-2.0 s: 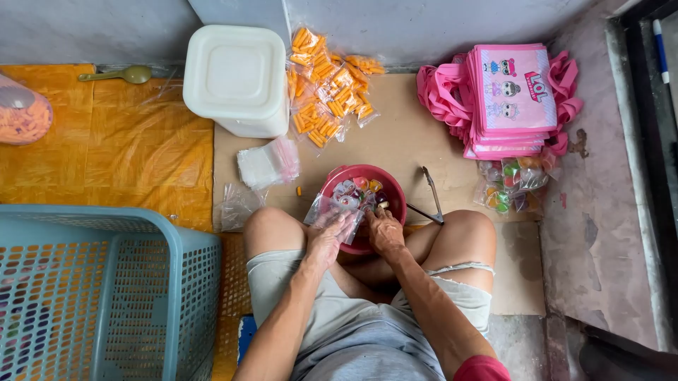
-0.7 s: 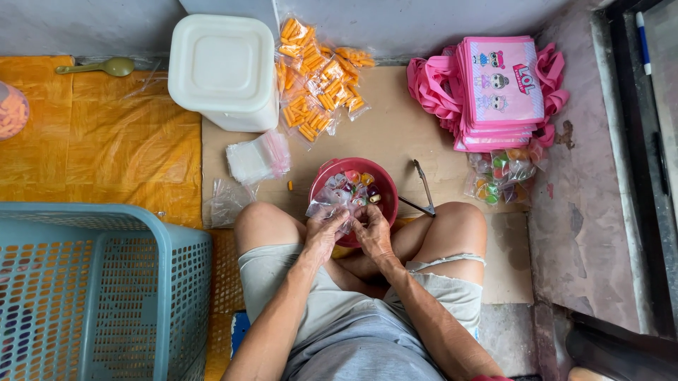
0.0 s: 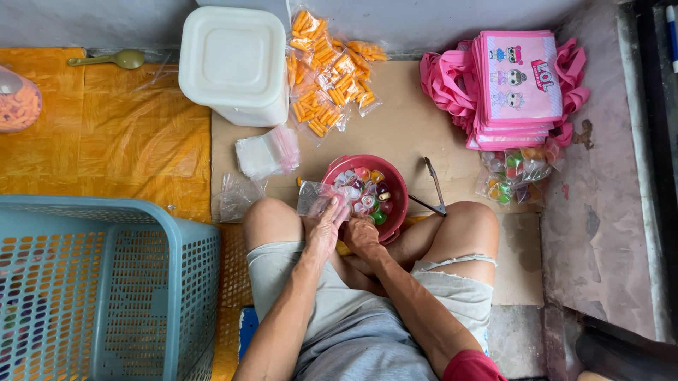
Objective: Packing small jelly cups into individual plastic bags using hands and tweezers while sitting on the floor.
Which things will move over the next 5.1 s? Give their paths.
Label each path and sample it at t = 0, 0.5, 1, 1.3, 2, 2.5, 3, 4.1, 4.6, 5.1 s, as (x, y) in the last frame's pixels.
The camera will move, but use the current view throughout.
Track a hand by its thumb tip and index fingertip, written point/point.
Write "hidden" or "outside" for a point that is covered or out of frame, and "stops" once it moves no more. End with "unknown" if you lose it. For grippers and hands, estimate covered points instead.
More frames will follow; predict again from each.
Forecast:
clear plastic zip bag: (321, 201) (330, 202) (339, 203) (346, 208) (348, 209) (350, 212) (344, 206) (335, 203) (341, 204) (342, 202)
red jelly cup: (336, 201) (336, 204) (344, 205) (347, 205) (331, 200) (339, 202) (326, 200) (321, 199) (326, 201) (328, 196)
pink-red jelly cup: hidden hidden hidden hidden hidden hidden (362, 173) hidden (375, 211) (356, 210)
left hand: (342, 196)/(334, 198) (345, 198)/(337, 197) (352, 207)/(345, 202) (366, 211)/(357, 199) (345, 204)/(337, 195) (351, 208)/(342, 200) (339, 200)/(332, 198) (335, 197)/(328, 195) (353, 203)/(335, 197) (358, 205)/(341, 191)
right hand: (351, 226)/(360, 223) (361, 208)/(368, 199) (358, 218)/(357, 213) (365, 219)/(357, 209) (356, 221)/(358, 223) (360, 225)/(357, 228) (361, 174)/(362, 164) (361, 219)/(362, 213) (373, 215)/(380, 206) (363, 216)/(360, 213)

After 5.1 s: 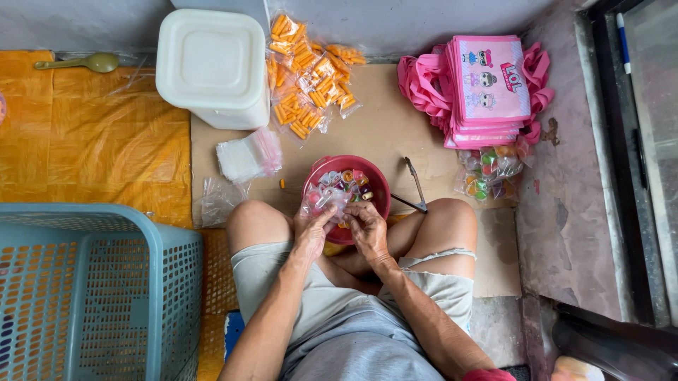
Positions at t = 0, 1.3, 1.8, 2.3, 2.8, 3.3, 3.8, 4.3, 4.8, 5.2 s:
clear plastic zip bag: (325, 202) (311, 200) (314, 204) (318, 203) (323, 204) (325, 206) (339, 212) (349, 227) stops
red jelly cup: (311, 197) (295, 197) (298, 200) (301, 199) (306, 198) (309, 200) hidden hidden hidden hidden
pink-red jelly cup: (339, 210) (298, 208) (297, 211) (300, 210) (311, 209) (313, 211) hidden hidden hidden hidden
left hand: (341, 205)/(323, 191) (310, 194)/(305, 191) (312, 197)/(309, 194) (317, 200)/(312, 195) (335, 207)/(323, 198) (337, 204)/(323, 191) (335, 205)/(329, 204) (351, 217)/(348, 215) (344, 211)/(345, 215) (345, 212)/(345, 216)
right hand: (346, 215)/(344, 212) (358, 188)/(356, 180) (342, 204)/(342, 200) (337, 203)/(346, 197) (347, 202)/(353, 204) (334, 214)/(332, 217) (357, 211)/(355, 216) (363, 214)/(366, 204) stops

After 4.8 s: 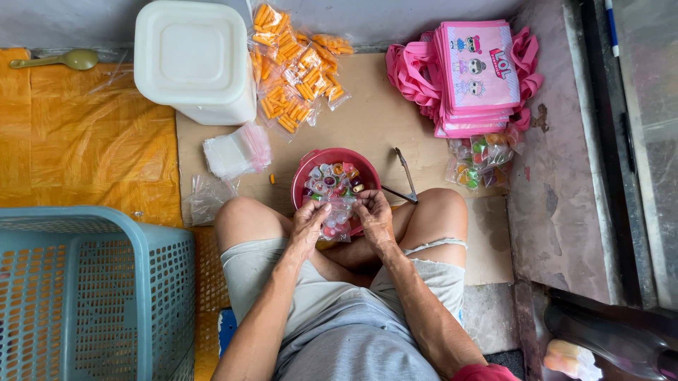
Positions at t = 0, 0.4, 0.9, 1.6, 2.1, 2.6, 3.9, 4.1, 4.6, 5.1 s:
clear plastic zip bag: (336, 219) (338, 220) (339, 223) (341, 223) (338, 224) (342, 220) (337, 219) (341, 218) (392, 186) (451, 158)
left hand: (331, 206)/(333, 209) (333, 207)/(333, 210) (336, 207)/(334, 213) (335, 207)/(333, 215) (342, 213)/(330, 202) (330, 211)/(321, 202) (348, 207)/(342, 212) (343, 211)/(342, 212) (321, 197)/(316, 195) (299, 182)/(289, 179)
right hand: (355, 203)/(360, 196) (354, 204)/(360, 196) (348, 207)/(356, 199) (351, 206)/(361, 198) (344, 211)/(354, 201) (352, 207)/(364, 201) (350, 203)/(345, 207) (355, 204)/(351, 206) (403, 184)/(411, 179) (473, 213)/(482, 212)

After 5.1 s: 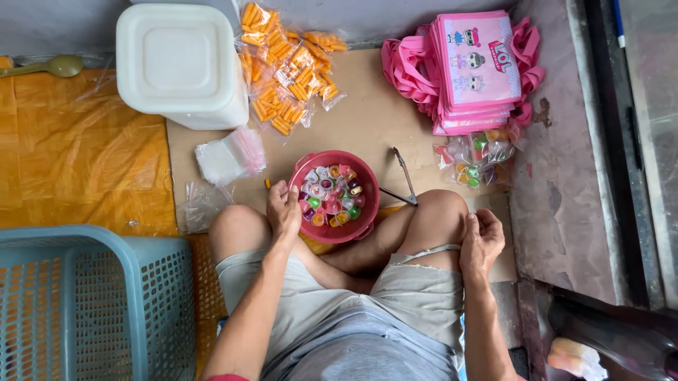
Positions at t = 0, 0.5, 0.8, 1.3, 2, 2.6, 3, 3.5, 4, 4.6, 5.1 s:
clear plastic zip bag: hidden hidden hidden (245, 147) (232, 147) (344, 211) (318, 208) (305, 204) (297, 198) (303, 209) (296, 211)
metal tongs: (403, 184) (403, 184) (403, 184) (403, 184) (403, 184) (403, 184) (403, 184) (393, 182) (348, 238) (346, 232) (328, 237)
left hand: (293, 186)/(283, 183) (271, 158)/(256, 145) (272, 164)/(259, 153) (264, 160)/(251, 150) (235, 159)/(230, 157) (342, 229)/(321, 206) (331, 217)/(322, 216) (316, 206)/(311, 210) (311, 204)/(307, 207) (332, 214)/(324, 209) (322, 215)/(315, 198)
right hand: (473, 214)/(483, 212) (470, 208)/(480, 209) (470, 208)/(480, 208) (469, 208)/(479, 209) (458, 202)/(479, 193) (357, 220)/(357, 214) (366, 206)/(375, 200) (407, 202)/(416, 178) (370, 262)/(372, 242) (369, 250)/(366, 226) (341, 258)/(340, 233)

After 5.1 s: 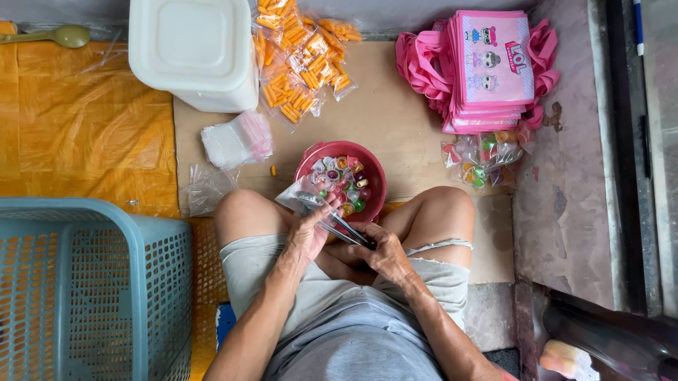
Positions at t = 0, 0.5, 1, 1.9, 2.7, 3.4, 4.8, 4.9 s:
clear plastic zip bag: (304, 199) (294, 198) (291, 192) (290, 192) (294, 194) (309, 197) (314, 196) (315, 195)
metal tongs: (339, 226) (412, 187) (410, 171) (414, 176) stops
orange jelly cup: hidden hidden hidden hidden hidden (337, 205) (312, 191) (313, 191)
left hand: (331, 205)/(324, 187) (297, 186)/(301, 182) (292, 187)/(298, 180) (288, 183)/(298, 176) (296, 184)/(301, 179) (326, 193)/(321, 187) (318, 193)/(311, 186) (318, 193)/(311, 186)
right hand: (347, 249)/(347, 224) (423, 211)/(433, 189) (409, 193)/(420, 181) (325, 212)/(338, 203) (331, 216)/(333, 210) (330, 213)/(333, 199) (352, 209)/(352, 209) (352, 211)/(351, 207)

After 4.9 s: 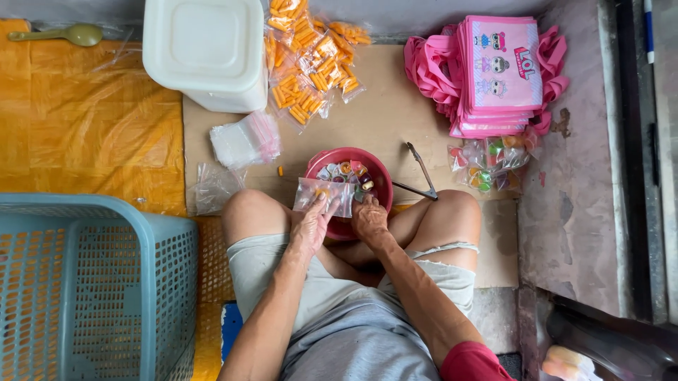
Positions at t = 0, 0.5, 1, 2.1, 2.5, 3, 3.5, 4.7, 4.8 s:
orange jelly cup: (321, 193) (322, 195) (323, 194) (330, 200) (324, 196) (324, 198) (328, 194) (297, 188) (298, 191)
pale yellow jelly cup: hidden hidden (371, 196) (352, 204) (342, 205) (337, 206) hidden hidden hidden
left hand: (327, 195)/(320, 188) (327, 195)/(319, 188) (328, 193)/(321, 185) (353, 208)/(334, 185) (352, 208)/(330, 184) (346, 204)/(328, 189) (351, 207)/(343, 188) (307, 189)/(303, 175) (309, 191)/(305, 179)
right hand: (358, 213)/(358, 209) (352, 219)/(353, 216) (367, 193)/(361, 201) (354, 205)/(353, 207) (341, 219)/(348, 208) (345, 219)/(345, 213) (340, 220)/(335, 212) (356, 206)/(356, 201) (361, 213)/(364, 208)

